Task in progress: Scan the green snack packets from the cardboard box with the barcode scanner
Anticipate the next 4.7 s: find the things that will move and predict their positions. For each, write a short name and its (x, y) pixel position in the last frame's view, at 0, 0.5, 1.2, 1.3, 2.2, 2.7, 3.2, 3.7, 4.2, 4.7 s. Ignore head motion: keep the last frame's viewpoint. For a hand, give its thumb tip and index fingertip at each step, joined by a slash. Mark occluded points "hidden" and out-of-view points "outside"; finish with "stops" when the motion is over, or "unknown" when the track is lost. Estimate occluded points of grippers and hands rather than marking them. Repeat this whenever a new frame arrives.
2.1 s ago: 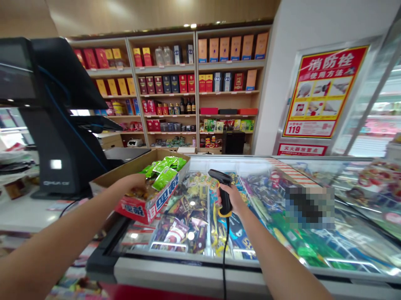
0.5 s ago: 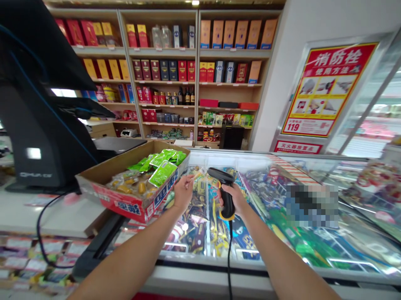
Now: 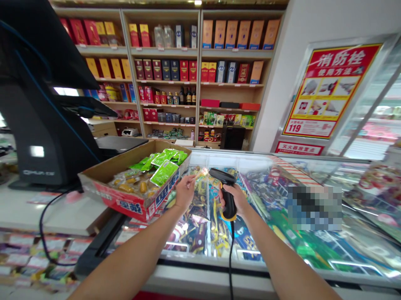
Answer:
black and yellow barcode scanner: (227, 190) (244, 178) (247, 177) (243, 178) (230, 185) (230, 188) (224, 197) (223, 197) (236, 183) (247, 177)
small clear yellow-green snack packet: hidden hidden hidden hidden (140, 173) (193, 174) (191, 177) (193, 179) (196, 177) hidden
left hand: (196, 180)/(194, 183) (201, 178)/(197, 182) (212, 169)/(211, 167) (206, 165)/(205, 164) (152, 170)/(148, 165) (197, 171)/(190, 167) (195, 174)/(193, 171) (196, 174)/(193, 171) (203, 179)/(198, 176) unknown
right hand: (222, 185)/(221, 189) (243, 173)/(240, 175) (245, 172)/(242, 174) (241, 173)/(238, 175) (226, 181)/(224, 183) (224, 184)/(222, 185) (217, 196)/(217, 199) (217, 197)/(220, 204) (233, 178)/(229, 180) (246, 173)/(242, 175)

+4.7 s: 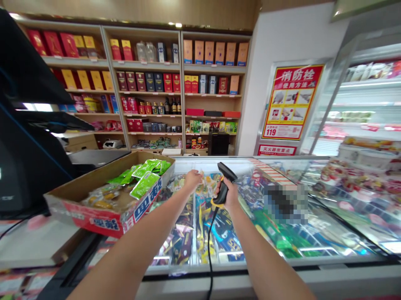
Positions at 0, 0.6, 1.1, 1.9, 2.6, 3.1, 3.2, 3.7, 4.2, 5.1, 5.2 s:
black and yellow barcode scanner: (225, 181) (214, 186) (212, 188) (212, 187) (204, 198) (205, 198) (208, 194) (232, 178) (228, 179) (213, 188) (213, 188)
small clear yellow-green snack packet: hidden hidden hidden (170, 167) (180, 179) (181, 178) (182, 179) (202, 174) hidden hidden hidden
right hand: (223, 177)/(221, 179) (212, 183)/(210, 183) (208, 185)/(207, 186) (208, 186)/(207, 187) (197, 197)/(199, 202) (198, 196)/(199, 201) (204, 189)/(202, 192) (231, 174)/(228, 176) (228, 174)/(225, 177) (208, 185)/(208, 188) (208, 185)/(208, 189)

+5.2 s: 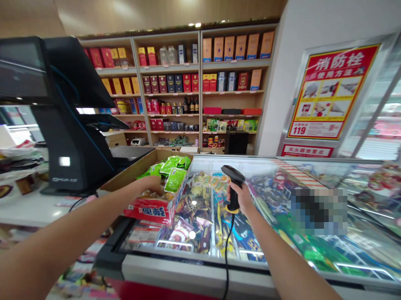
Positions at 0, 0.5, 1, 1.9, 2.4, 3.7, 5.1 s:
black and yellow barcode scanner: (234, 186) (233, 184) (230, 191) (225, 195) (228, 192) (234, 185) (232, 187)
small clear yellow-green snack packet: hidden (186, 164) (201, 179) (200, 181) (201, 179) hidden hidden
left hand: (160, 197)/(158, 190) (185, 158)/(189, 160) (208, 182)/(204, 177) (207, 184)/(202, 177) (205, 185)/(201, 177) (174, 175)/(170, 173) (206, 177)/(203, 172)
right hand: (229, 182)/(228, 186) (229, 183)/(228, 186) (226, 186)/(224, 188) (220, 192)/(220, 195) (223, 188)/(221, 190) (230, 181)/(228, 184) (228, 183)/(227, 184)

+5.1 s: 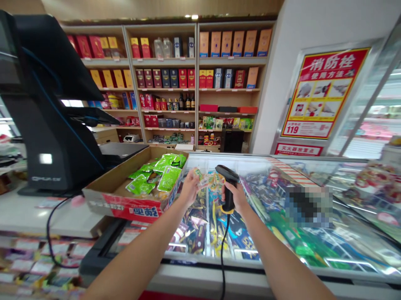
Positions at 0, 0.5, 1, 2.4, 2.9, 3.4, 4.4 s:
black and yellow barcode scanner: (228, 186) (221, 196) (220, 197) (240, 179) (235, 181) (234, 181) (225, 190)
small clear yellow-green snack packet: (199, 178) (191, 178) (193, 179) hidden hidden hidden hidden
left hand: (201, 176)/(198, 171) (194, 176)/(189, 170) (194, 176)/(190, 170) (212, 171)/(210, 169) (153, 186)/(153, 182) (156, 187)/(155, 183) (205, 185)/(198, 177)
right hand: (224, 182)/(223, 183) (214, 194)/(214, 197) (214, 196)/(215, 201) (238, 175)/(237, 177) (232, 177)/(231, 179) (231, 177)/(231, 180) (220, 186)/(219, 188)

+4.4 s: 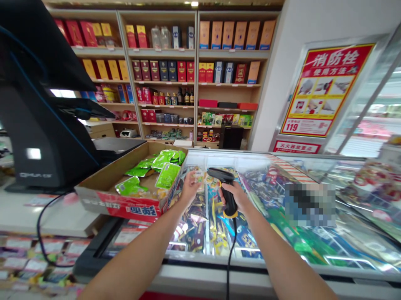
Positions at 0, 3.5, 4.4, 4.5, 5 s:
black and yellow barcode scanner: (226, 188) (230, 183) (223, 192) (222, 192) (222, 197)
small clear yellow-green snack packet: hidden (157, 164) (196, 178) (196, 178) (191, 179)
left hand: (205, 183)/(197, 174) (165, 160)/(160, 159) (204, 182)/(200, 173) (203, 181)/(199, 174) (194, 176)/(189, 173)
right hand: (221, 184)/(220, 186) (227, 178)/(225, 180) (217, 188)/(216, 191) (217, 189)/(216, 191) (215, 193)/(216, 198)

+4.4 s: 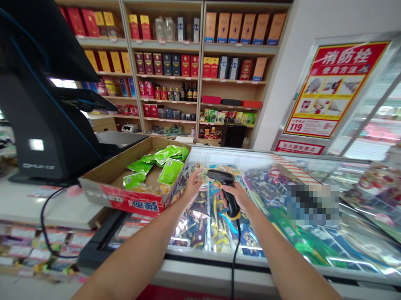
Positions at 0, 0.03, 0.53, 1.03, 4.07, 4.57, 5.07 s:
black and yellow barcode scanner: (227, 190) (227, 190) (225, 194) (226, 194) (236, 180) stops
left hand: (207, 179)/(203, 170) (207, 178)/(202, 170) (197, 173)/(192, 169) (198, 173)/(193, 169) unknown
right hand: (221, 186)/(220, 188) (221, 186)/(220, 188) (219, 190)/(220, 195) (219, 191)/(220, 195) (233, 175)/(232, 179) stops

